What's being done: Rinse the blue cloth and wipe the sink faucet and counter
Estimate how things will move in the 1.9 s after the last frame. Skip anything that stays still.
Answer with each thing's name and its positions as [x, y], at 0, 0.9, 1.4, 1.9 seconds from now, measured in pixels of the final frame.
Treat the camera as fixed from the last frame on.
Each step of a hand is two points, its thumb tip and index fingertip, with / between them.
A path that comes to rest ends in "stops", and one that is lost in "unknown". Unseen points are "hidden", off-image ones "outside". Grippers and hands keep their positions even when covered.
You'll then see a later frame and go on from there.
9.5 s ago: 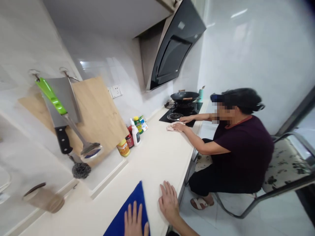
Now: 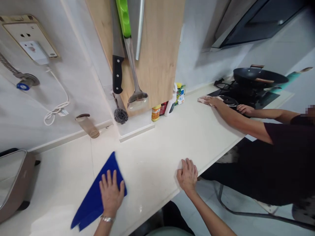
blue cloth: [100, 193] [96, 229] outside [124, 197]
left hand: [122, 182]/[115, 172] outside/[116, 216] outside/[70, 233] [138, 210]/[143, 194]
right hand: [182, 169]/[183, 160] [183, 171]/[183, 161] [183, 171]/[183, 162] [192, 164]/[189, 160]

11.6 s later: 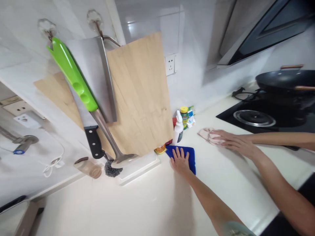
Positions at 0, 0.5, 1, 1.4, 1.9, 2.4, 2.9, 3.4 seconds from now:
blue cloth: [183, 158] [178, 196] [191, 225] [182, 197] [126, 213] outside outside outside
right hand: [173, 159]/[174, 150] [168, 206]/[164, 188] outside/[188, 232] [177, 204]/[172, 188] [122, 230]/[118, 211] outside outside outside

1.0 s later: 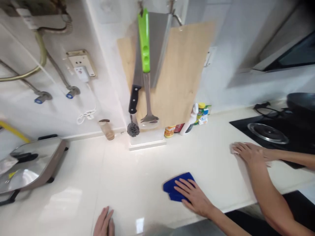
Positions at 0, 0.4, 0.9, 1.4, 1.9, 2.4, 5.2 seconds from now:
blue cloth: [179, 186] [176, 169] [129, 167] [122, 200] [167, 203] [169, 197] [82, 154]
left hand: [109, 223]/[111, 212] [105, 222]/[104, 211] [104, 225]/[104, 214] stops
right hand: [185, 200]/[175, 188] [170, 173]/[169, 162] [124, 177]/[123, 164] [124, 217]/[115, 204] [175, 215]/[163, 208] [174, 209]/[163, 202] [72, 161]/[76, 153]

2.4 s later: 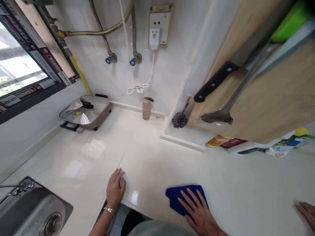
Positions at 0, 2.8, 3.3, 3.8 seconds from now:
blue cloth: [186, 199] [119, 117] [108, 133] [95, 164]
right hand: [186, 212]/[178, 199] [111, 120]/[115, 115] [100, 138]/[101, 131] [92, 177]/[85, 167]

